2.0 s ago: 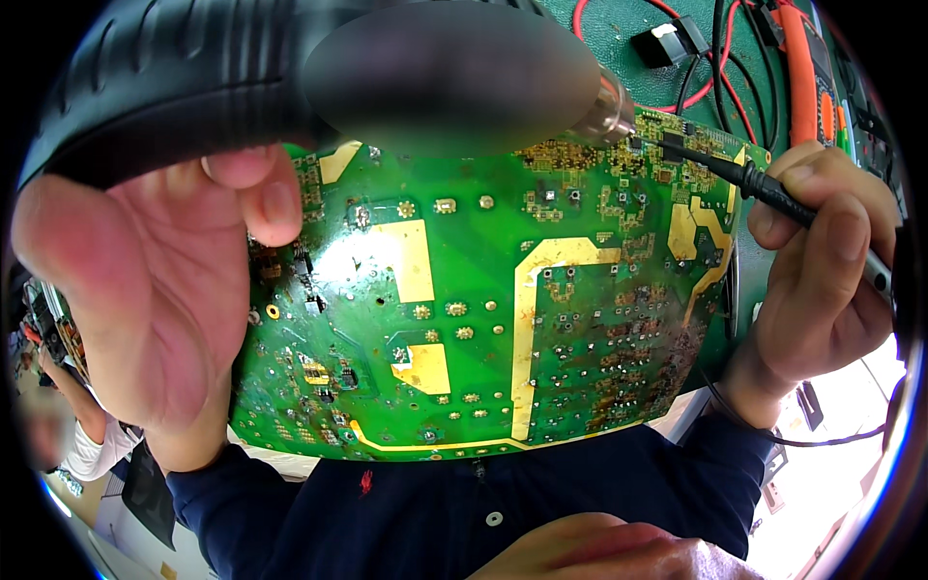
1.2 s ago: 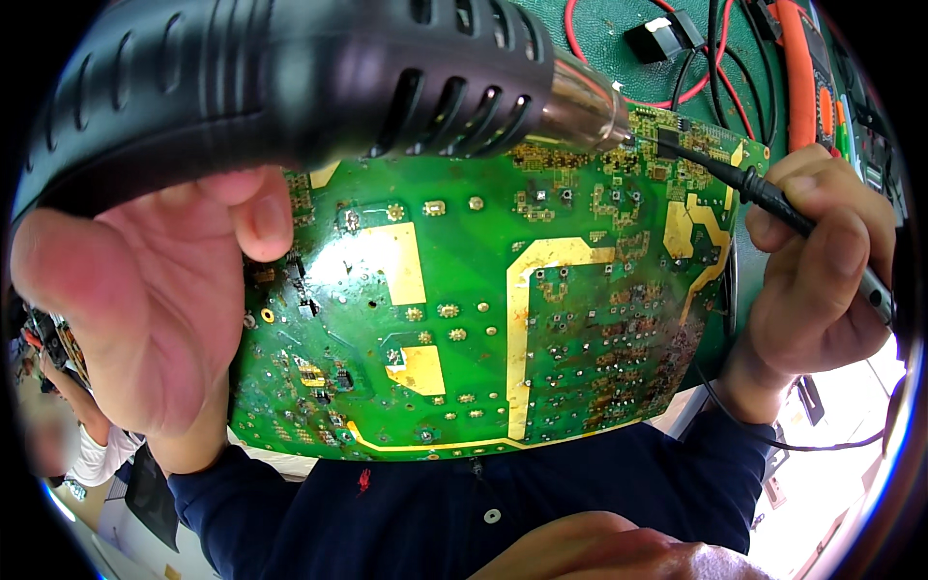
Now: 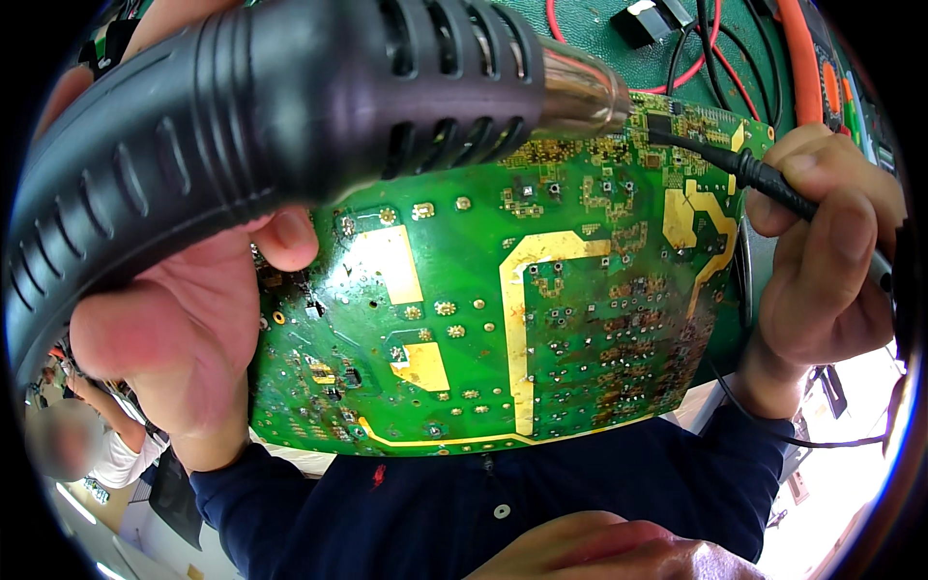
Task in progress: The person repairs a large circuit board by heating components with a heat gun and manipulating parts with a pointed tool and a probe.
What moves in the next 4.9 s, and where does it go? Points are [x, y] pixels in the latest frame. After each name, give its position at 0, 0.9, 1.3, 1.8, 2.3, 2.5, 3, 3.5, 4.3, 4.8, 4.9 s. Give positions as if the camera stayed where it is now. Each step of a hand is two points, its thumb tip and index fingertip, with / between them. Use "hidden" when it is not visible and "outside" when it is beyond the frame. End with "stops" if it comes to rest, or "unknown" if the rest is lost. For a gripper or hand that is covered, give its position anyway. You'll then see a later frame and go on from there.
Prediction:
black heat gun: [268, 116] [240, 275] [237, 283] [202, 273] [223, 262] [249, 255] [190, 245] [221, 178] [237, 232] [237, 198] [258, 164]
black and grey test probe: [790, 197] [813, 199] [794, 196] [779, 192] [779, 180] [782, 190] [804, 182] [758, 243] [655, 267] [646, 261] [654, 261]
right hand: [856, 214]/[802, 154] [862, 208]/[806, 146] [847, 199]/[789, 152] [845, 187]/[784, 146] [845, 183]/[785, 142] [849, 188]/[790, 149] [856, 184]/[795, 138] [806, 293]/[788, 195] [630, 300]/[658, 288] [625, 292]/[651, 281] [629, 286]/[655, 275]

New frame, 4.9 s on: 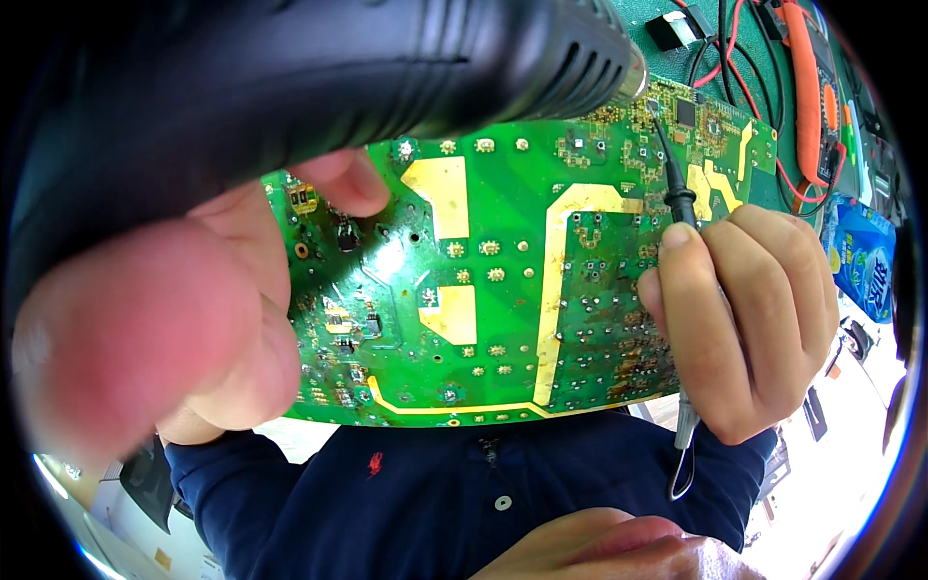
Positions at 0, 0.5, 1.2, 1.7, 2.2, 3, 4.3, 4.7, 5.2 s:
black heat gun: [334, 72] [314, 50] [480, 47] [497, 45] [484, 49] [315, 25] [329, 48] [330, 38] [338, 34]
black and grey test probe: [684, 219] [682, 221] [655, 207] [671, 224] [669, 222] [836, 141] [779, 142] [786, 149] [787, 146]
right hand: [658, 247]/[690, 224] [660, 253]/[683, 229] [633, 246]/[636, 225] [639, 257]/[643, 237] [642, 249]/[649, 233] [884, 212]/[836, 111] [831, 158]/[780, 123] [832, 162]/[782, 121] [836, 162]/[786, 117]

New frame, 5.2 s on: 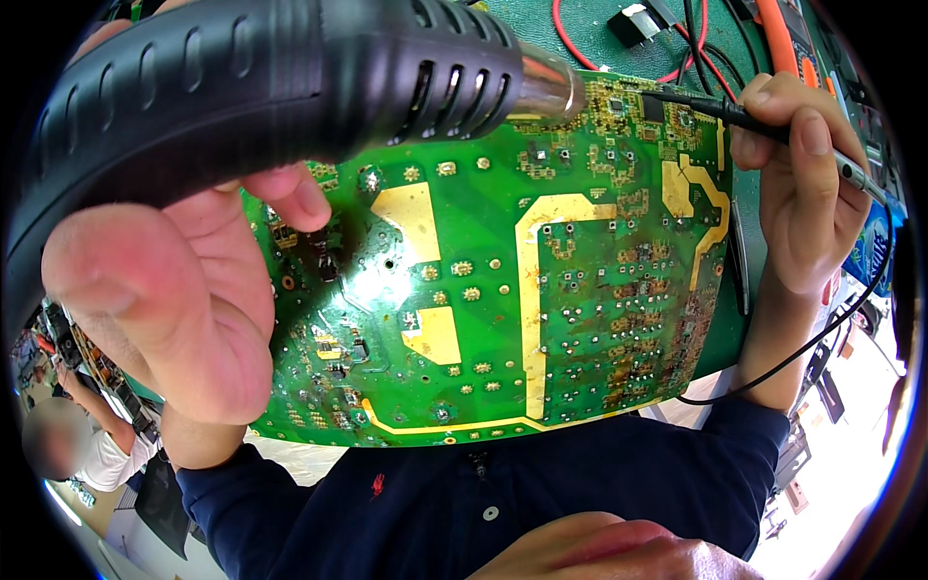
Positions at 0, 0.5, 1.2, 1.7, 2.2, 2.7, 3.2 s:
black heat gun: [297, 80] [296, 79] [288, 80] [265, 83] [287, 87] [304, 92] [309, 95]
black and grey test probe: [764, 128] [765, 132] [762, 128] [768, 133] [771, 144] [774, 154] [752, 202]
left hand: [41, 340]/[122, 35] [44, 341]/[121, 36] [41, 354]/[109, 44] [32, 303]/[151, 37] [35, 344]/[128, 44] [37, 335]/[172, 40] [44, 318]/[199, 34]
right hand: [817, 136]/[759, 97] [816, 134]/[759, 102] [815, 132]/[757, 98] [822, 133]/[767, 103] [824, 141]/[772, 114] [824, 155]/[774, 118] [794, 224]/[754, 158]

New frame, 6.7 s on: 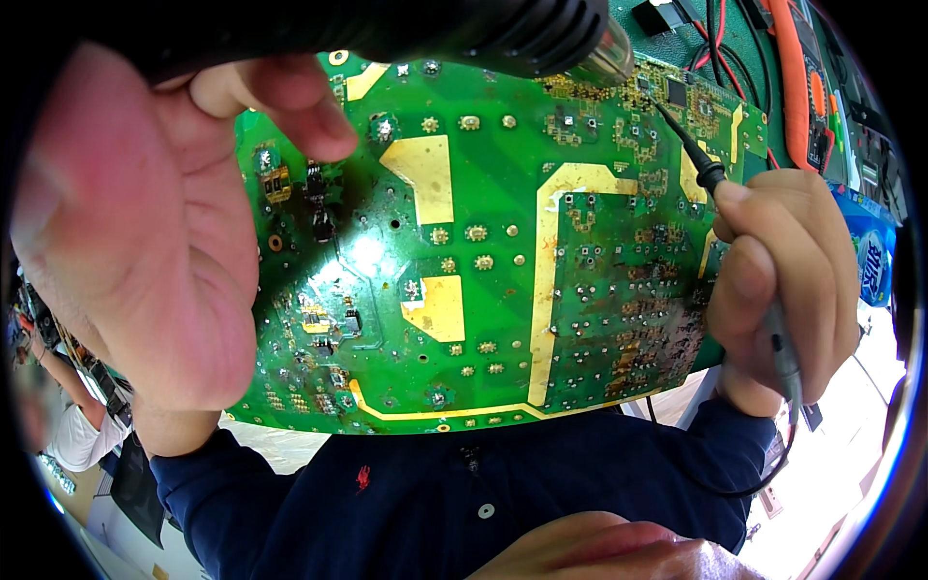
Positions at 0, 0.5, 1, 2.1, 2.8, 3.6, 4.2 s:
black heat gun: hidden hidden hidden [434, 19] [465, 31] [481, 34] [478, 30]
black and grey test probe: [728, 206] [732, 205] [725, 205] [654, 215] stops
right hand: [740, 243]/[748, 178] [750, 243]/[753, 176] [730, 243]/[744, 182] [636, 239]/[634, 212] [633, 246]/[636, 218] [642, 241]/[643, 212] [643, 241]/[640, 213]

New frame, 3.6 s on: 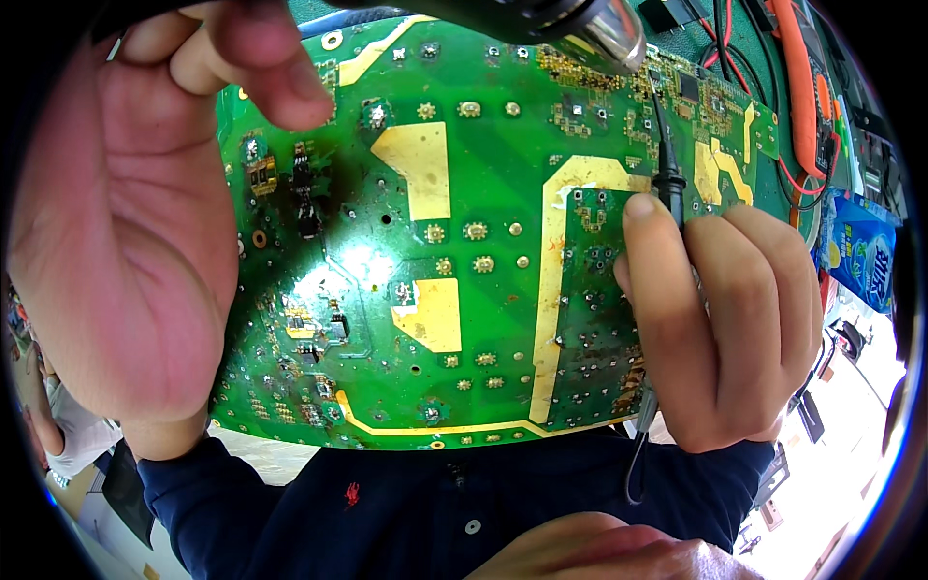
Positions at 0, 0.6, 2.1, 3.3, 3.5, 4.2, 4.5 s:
black heat gun: [478, 13] [475, 11] [470, 9] [470, 10] [471, 13] outside outside
black and grey test probe: [673, 210] [668, 212] [676, 209] [676, 208] [673, 208] [835, 170] hidden
right hand: [651, 245]/[654, 210] [652, 244]/[651, 211] [656, 241]/[664, 206] [660, 236]/[667, 202] [662, 234]/[668, 199] [868, 228]/[845, 147] unknown

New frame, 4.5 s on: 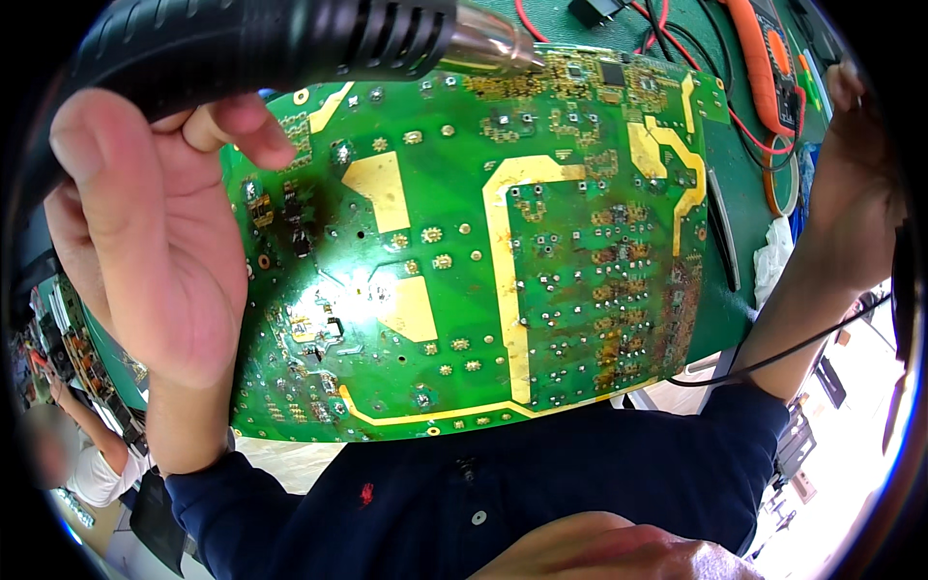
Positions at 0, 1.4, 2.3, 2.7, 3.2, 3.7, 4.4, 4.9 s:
black heat gun: [283, 39] [245, 38] [240, 61] [246, 55] [264, 42] [378, 35] outside [147, 99]
black and grey test probe: hidden [754, 18] [724, 75] [725, 77] [743, 86] [746, 75] [766, 72] [714, 111]

